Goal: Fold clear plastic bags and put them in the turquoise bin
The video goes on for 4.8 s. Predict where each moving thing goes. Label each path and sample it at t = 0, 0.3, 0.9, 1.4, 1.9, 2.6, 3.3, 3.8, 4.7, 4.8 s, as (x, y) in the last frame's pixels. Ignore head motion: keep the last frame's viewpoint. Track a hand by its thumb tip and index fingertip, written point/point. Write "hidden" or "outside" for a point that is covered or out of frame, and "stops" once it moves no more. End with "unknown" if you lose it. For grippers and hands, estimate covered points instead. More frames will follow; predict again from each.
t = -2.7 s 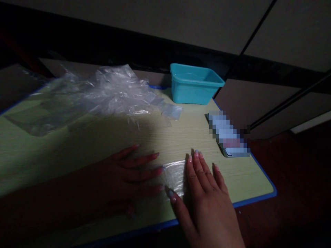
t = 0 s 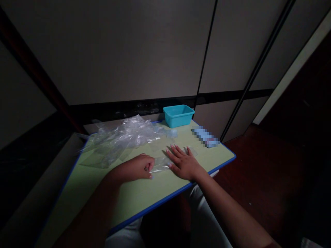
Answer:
left hand: (150, 177)/(148, 172) (142, 181)/(140, 177) (152, 171)/(144, 174) (169, 162)/(168, 149) (190, 183)/(184, 155) (198, 158)/(189, 145) (185, 161)/(176, 150) (183, 165)/(172, 154) (158, 169)/(153, 159) (153, 171)/(150, 159)
right hand: (168, 166)/(166, 151) (167, 168)/(165, 151) (170, 163)/(168, 149) (170, 165)/(169, 149) (180, 154)/(180, 140) (179, 157)/(175, 147) (178, 159)/(177, 145) (177, 156)/(177, 144) stops

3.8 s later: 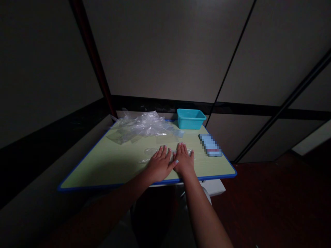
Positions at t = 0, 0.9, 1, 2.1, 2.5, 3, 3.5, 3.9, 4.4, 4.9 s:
clear plastic bag: (167, 156) (164, 156) (164, 156) (167, 155) (162, 155) (158, 157) (163, 154) (162, 155) (161, 155) (165, 154)
left hand: (177, 162)/(171, 151) (155, 159)/(155, 149) (151, 158)/(153, 149) (162, 160)/(162, 150) (146, 158)/(148, 149) (145, 157)/(149, 148) (144, 157)/(148, 148) (144, 153)/(143, 142) (153, 158)/(157, 148) (150, 156)/(154, 147)
right hand: (175, 153)/(179, 144) (175, 152)/(179, 144) (175, 153)/(179, 144) (174, 152)/(177, 144) (174, 152)/(176, 142) (158, 155)/(160, 146) (181, 152)/(181, 144) (182, 148)/(186, 140) (164, 157)/(163, 148) (177, 151)/(178, 142)

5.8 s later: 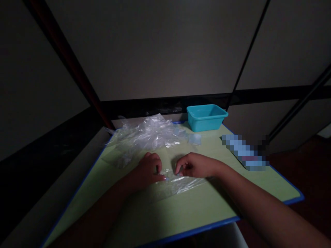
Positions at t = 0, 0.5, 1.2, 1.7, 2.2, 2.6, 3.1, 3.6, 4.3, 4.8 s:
clear plastic bag: (175, 183) (179, 183) (179, 182) (179, 181) (177, 180) (180, 179) (180, 180) (182, 178) (189, 175) (190, 176)
left hand: (164, 179)/(159, 174) (163, 176)/(161, 173) (162, 179)/(164, 179) (164, 174)/(168, 165) (164, 167)/(166, 163) (172, 193)/(165, 176) (169, 190)/(162, 172) (175, 189)/(173, 170) (177, 187)/(185, 176) (180, 200)/(186, 186)
right hand: (180, 176)/(175, 177) (180, 167)/(178, 167) (180, 167)/(181, 167) (181, 167)/(180, 166) (180, 162)/(181, 163) (183, 165)/(181, 163) (186, 169)/(180, 168) (183, 154)/(184, 156) (198, 139)/(200, 144) (205, 157)/(208, 153)

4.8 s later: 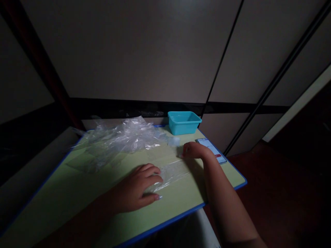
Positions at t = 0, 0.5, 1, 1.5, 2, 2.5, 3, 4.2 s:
clear plastic bag: (168, 175) (167, 175) (169, 175) (169, 175) (170, 172) (171, 171) (171, 169) (168, 170)
left hand: (158, 198)/(163, 185) (159, 203)/(167, 183) (159, 202)/(167, 182) (157, 202)/(166, 182) (157, 201)/(167, 180) (160, 202)/(169, 180) (160, 203)/(169, 180) (163, 205)/(172, 182)
right hand: (182, 158)/(185, 155) (184, 165)/(184, 158) (183, 167)/(184, 162) (183, 165)/(186, 163) (185, 157)/(184, 156) (178, 149)/(186, 156) (179, 146)/(181, 151) (166, 146)/(168, 149)

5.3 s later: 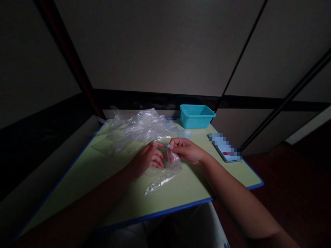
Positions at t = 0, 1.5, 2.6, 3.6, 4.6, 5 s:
clear plastic bag: (167, 172) (161, 175) (160, 174) (159, 173) (158, 173) (162, 172)
left hand: (158, 140)/(163, 148) (158, 171)/(157, 163) (153, 169)/(154, 163) (151, 173)/(153, 162) (160, 159)/(160, 154) (165, 185)/(166, 163)
right hand: (170, 147)/(173, 151) (168, 164)/(163, 160) (168, 163)/(163, 159) (166, 162)/(164, 157) (165, 154)/(172, 160) (171, 139)/(169, 159)

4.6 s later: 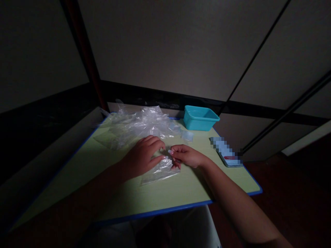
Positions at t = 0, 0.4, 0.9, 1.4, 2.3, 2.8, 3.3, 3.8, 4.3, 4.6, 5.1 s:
clear plastic bag: (161, 171) (164, 170) (164, 171) (163, 171) (161, 170) (161, 165) stops
left hand: (163, 157)/(163, 152) (166, 183)/(167, 161) (165, 183)/(173, 159) (164, 181)/(171, 157) (159, 185)/(168, 157) (161, 177)/(166, 151) (162, 172)/(169, 155) (161, 169)/(167, 153) stops
right hand: (169, 152)/(175, 159) (175, 138)/(172, 157) (180, 131)/(176, 146) (172, 147)/(173, 163) (176, 168)/(174, 158) (175, 149)/(179, 155) (175, 150)/(177, 157) (172, 158)/(178, 158) (170, 148)/(174, 152) (170, 153)/(176, 156) (172, 154)/(174, 158)

